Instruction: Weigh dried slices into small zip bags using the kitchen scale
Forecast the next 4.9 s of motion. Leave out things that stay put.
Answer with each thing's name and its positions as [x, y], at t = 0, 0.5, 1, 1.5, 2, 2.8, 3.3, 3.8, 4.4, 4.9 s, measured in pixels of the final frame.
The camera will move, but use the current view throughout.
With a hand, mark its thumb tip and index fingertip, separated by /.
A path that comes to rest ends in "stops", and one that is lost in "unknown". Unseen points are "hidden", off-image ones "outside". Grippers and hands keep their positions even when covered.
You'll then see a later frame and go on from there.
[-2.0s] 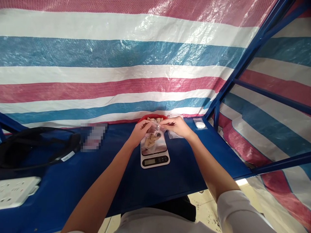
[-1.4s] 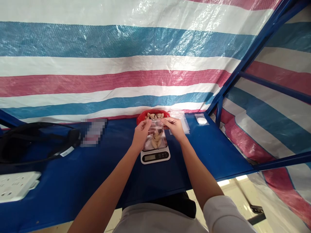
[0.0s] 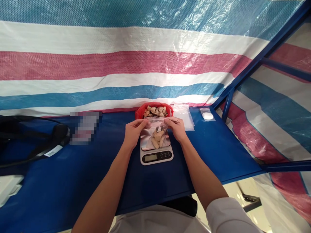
clear zip bag of dried slices: [156, 135] [156, 135] [156, 136] [156, 137] [156, 138] [157, 138] [157, 137] [146, 130] [125, 122] [123, 121]
left hand: [148, 121]/[148, 122] [148, 122]/[148, 122] [150, 122]/[149, 123] [151, 123]/[150, 123] [154, 125]/[153, 125] [153, 125]/[153, 125] [152, 123]/[151, 123] [138, 116]/[140, 118] [118, 115]/[114, 110] [117, 116]/[110, 109]
right hand: [165, 120]/[163, 123] [165, 120]/[164, 123] [162, 121]/[161, 124] [160, 122]/[160, 124] [158, 125]/[158, 125] [159, 125]/[159, 125] [160, 123]/[159, 125] [152, 116]/[150, 114] [127, 109]/[125, 110] [128, 113]/[126, 106]

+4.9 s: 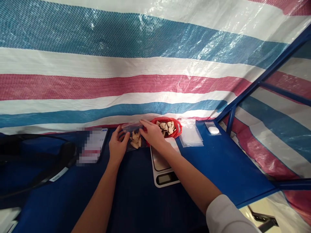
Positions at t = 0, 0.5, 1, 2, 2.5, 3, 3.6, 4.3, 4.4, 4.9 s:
clear zip bag: hidden hidden hidden hidden hidden hidden [191, 132] [195, 131] [196, 133] [175, 149]
left hand: [129, 132]/[121, 125] [133, 136]/[135, 129] [131, 136]/[132, 127] [147, 150]/[145, 142] [147, 150]/[146, 142] [147, 151]/[147, 142] [147, 151]/[147, 143] [147, 147]/[147, 140] [148, 145]/[148, 139] [171, 136]/[171, 134]
right hand: [140, 129]/[137, 121] [140, 145]/[134, 138] [138, 144]/[133, 139] [184, 146]/[181, 140] unknown

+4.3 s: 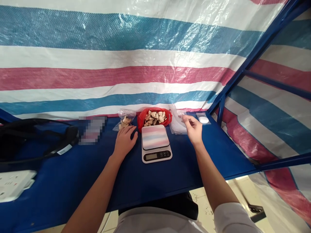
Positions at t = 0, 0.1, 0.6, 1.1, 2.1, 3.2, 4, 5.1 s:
clear zip bag: [178, 117] [178, 118] [158, 131] [158, 128] [151, 124] [140, 131] [146, 129] [148, 127]
left hand: [136, 132]/[138, 127] [137, 130]/[138, 125] [155, 119]/[157, 120] [153, 118]/[152, 116] [146, 116]/[145, 117] [146, 117]/[145, 124] [150, 122]/[146, 114] [153, 127]/[150, 114]
right hand: [184, 117]/[180, 117] [182, 117]/[178, 117] [167, 120]/[163, 122] [171, 117]/[166, 120] [156, 117]/[154, 116] [149, 122]/[147, 124] [155, 119]/[153, 120] [151, 118]/[150, 117]

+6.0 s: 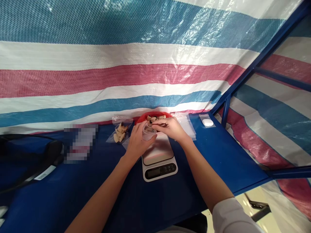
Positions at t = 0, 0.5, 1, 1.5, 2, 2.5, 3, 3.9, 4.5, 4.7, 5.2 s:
clear zip bag: [148, 135] [137, 132] [138, 132] [139, 132] [139, 132] [140, 132] [142, 134] [143, 136] [138, 133] [140, 132] [141, 133]
handful of dried slices: hidden hidden hidden hidden hidden [157, 121] [150, 125] [145, 130] hidden hidden hidden
left hand: [154, 134]/[149, 121] [144, 127]/[138, 117] [146, 128]/[140, 118] [147, 129]/[142, 119] [147, 130]/[142, 119] [146, 130]/[142, 119] [151, 134]/[147, 120] [153, 136]/[150, 121] [147, 130]/[142, 118] [148, 131]/[143, 119] [149, 132]/[145, 119]
right hand: [152, 127]/[150, 126] [158, 120]/[156, 118] [154, 124]/[151, 117] [156, 122]/[154, 117] [157, 121]/[154, 118] [157, 120]/[154, 116] [155, 125]/[151, 120] [149, 132]/[144, 132] [156, 126]/[154, 123] [155, 128]/[154, 126] [155, 125]/[152, 120]

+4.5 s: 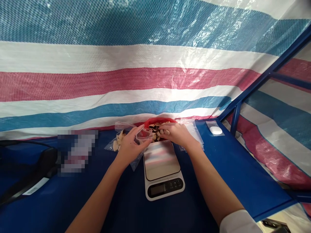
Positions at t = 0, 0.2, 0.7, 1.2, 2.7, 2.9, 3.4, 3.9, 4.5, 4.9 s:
clear zip bag: [142, 142] [144, 141] [145, 142] [146, 144] [149, 150] [149, 150] [148, 146] [146, 146] [164, 147] [165, 149]
handful of dried slices: hidden hidden [162, 131] [162, 134] [152, 140] [151, 141] hidden hidden hidden hidden
left hand: [151, 139]/[146, 125] [153, 140]/[147, 126] [154, 141]/[149, 126] [157, 144]/[153, 128] [159, 144]/[154, 127] [157, 144]/[154, 125] [152, 139]/[150, 127] [151, 132]/[151, 134] [157, 155]/[157, 142] [155, 156]/[157, 143]
right hand: [161, 134]/[158, 130] [160, 135]/[158, 133] [160, 133]/[157, 127] [164, 137]/[158, 132] [152, 143]/[154, 146] [152, 144]/[153, 145] [158, 134]/[154, 137] [158, 139]/[156, 139] [176, 143]/[173, 142] [179, 149]/[176, 147]

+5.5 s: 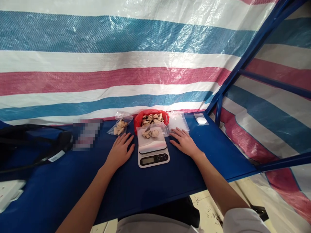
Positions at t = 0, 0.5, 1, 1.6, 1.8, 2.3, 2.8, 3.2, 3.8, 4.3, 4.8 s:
left hand: [134, 144]/[135, 136] [135, 145]/[135, 137] [135, 145]/[135, 136] [142, 133]/[143, 126] [147, 133]/[149, 126] [149, 132]/[151, 127] [154, 121]/[156, 121] [148, 118]/[147, 120] [148, 120]/[147, 122] [144, 123]/[144, 124] [143, 123]/[143, 125]
right hand: [171, 140]/[168, 134] [171, 141]/[168, 134] [171, 141]/[168, 134] [168, 127]/[167, 123] [164, 128]/[164, 125] [162, 129]/[162, 127] [157, 123]/[152, 122] [159, 118]/[158, 114] [158, 119]/[157, 121] [157, 123]/[157, 124] [158, 123]/[158, 124]

